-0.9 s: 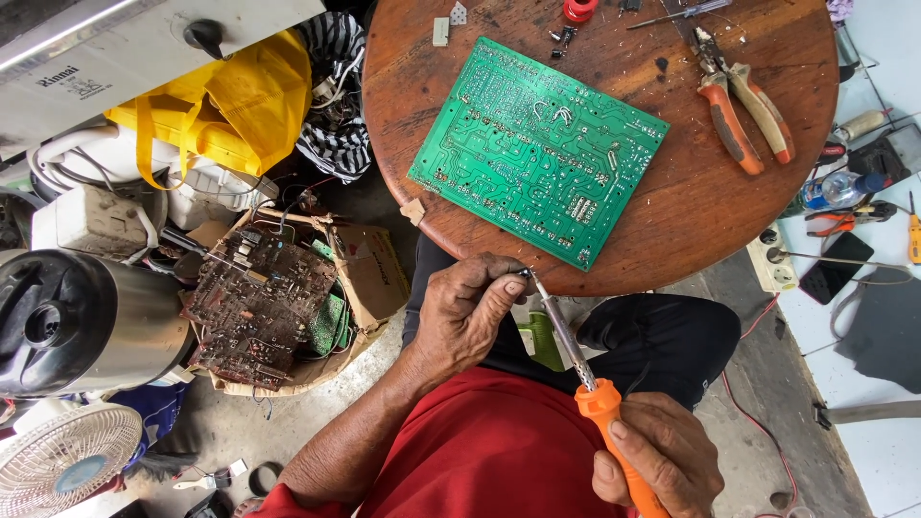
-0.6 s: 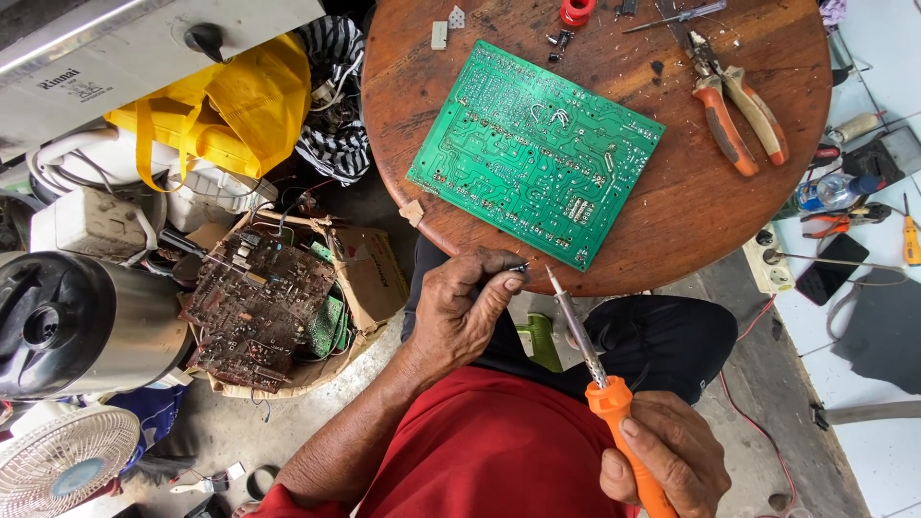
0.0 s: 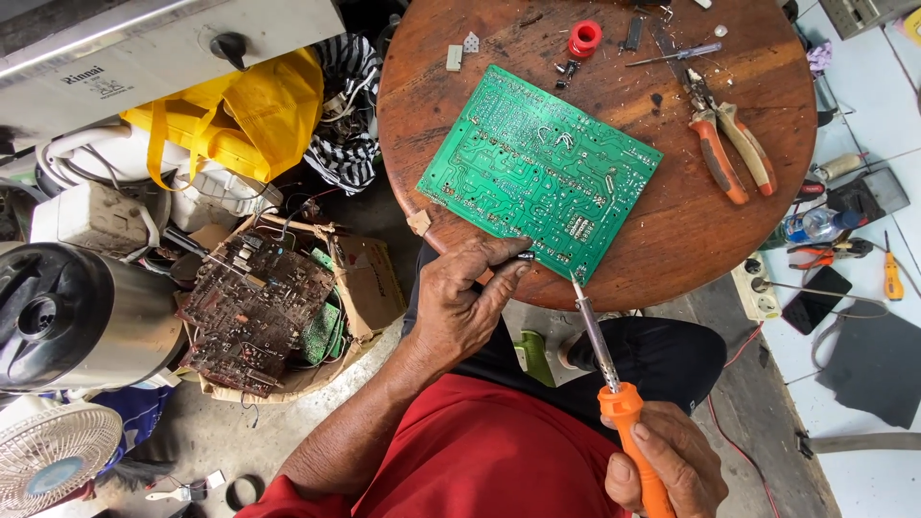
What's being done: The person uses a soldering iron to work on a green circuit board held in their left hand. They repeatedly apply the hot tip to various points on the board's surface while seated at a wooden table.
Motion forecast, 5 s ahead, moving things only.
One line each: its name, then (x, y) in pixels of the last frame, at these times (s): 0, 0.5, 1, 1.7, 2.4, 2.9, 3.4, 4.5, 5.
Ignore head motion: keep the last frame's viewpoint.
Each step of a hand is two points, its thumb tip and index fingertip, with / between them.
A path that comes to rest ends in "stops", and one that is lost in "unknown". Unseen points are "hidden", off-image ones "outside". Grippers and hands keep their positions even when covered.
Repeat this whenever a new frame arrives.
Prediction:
orange-handled soldering iron: (620, 401) (624, 403) (625, 401) (659, 348) (621, 256) (610, 264) (674, 232) (712, 191) (696, 215)
small black capacitor: (525, 256) (528, 259) (527, 244) (546, 153) (560, 89) stops
left hand: (522, 266)/(525, 245) (524, 268)/(525, 254) (526, 255)/(527, 237) (558, 71)/(539, 81) (428, 183)/(416, 163) (409, 173)/(418, 169) (400, 148)/(371, 104) (578, 190)/(566, 187) (561, 212)/(561, 213)
right hand: (619, 454)/(637, 427) (622, 455)/(639, 428) (622, 450)/(641, 423) (661, 385)/(678, 359) (575, 304)/(606, 275) (586, 285)/(586, 281) (640, 269)/(666, 266) (674, 230)/(701, 222) (655, 249)/(680, 244)

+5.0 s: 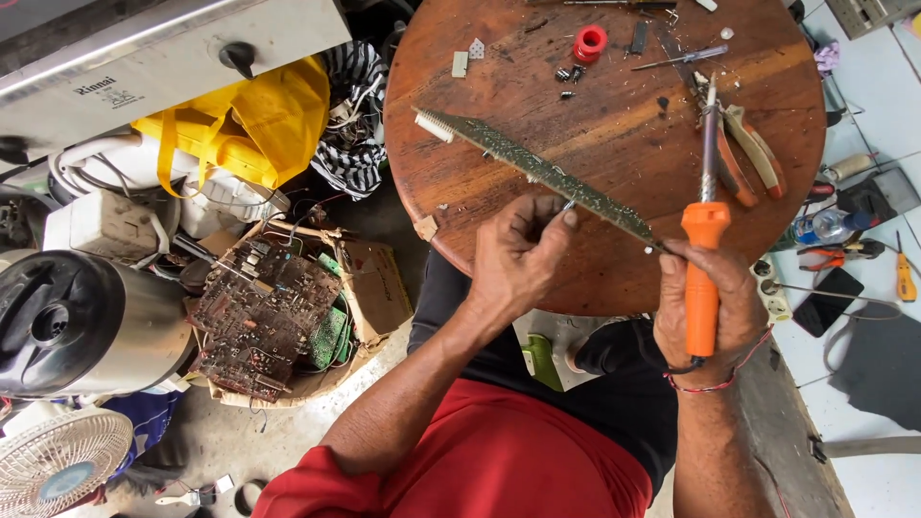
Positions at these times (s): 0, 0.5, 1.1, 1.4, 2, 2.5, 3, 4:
orange-handled soldering iron: (705, 220) (635, 290) (562, 343) (547, 337) (532, 323) stops
green circuit board: (538, 170) (517, 211) (503, 182) stops
left hand: (569, 218)/(569, 219) (503, 262)/(518, 265) (464, 247)/(460, 272) (460, 242)/(473, 244) (459, 242)/(470, 258) stops
right hand: (664, 254)/(690, 248) (608, 313)/(614, 313) (549, 409)/(563, 367) (542, 378)/(563, 351) (540, 358)/(554, 333) (536, 355)/(549, 331) (531, 354)/(545, 332) (528, 357)/(543, 336)

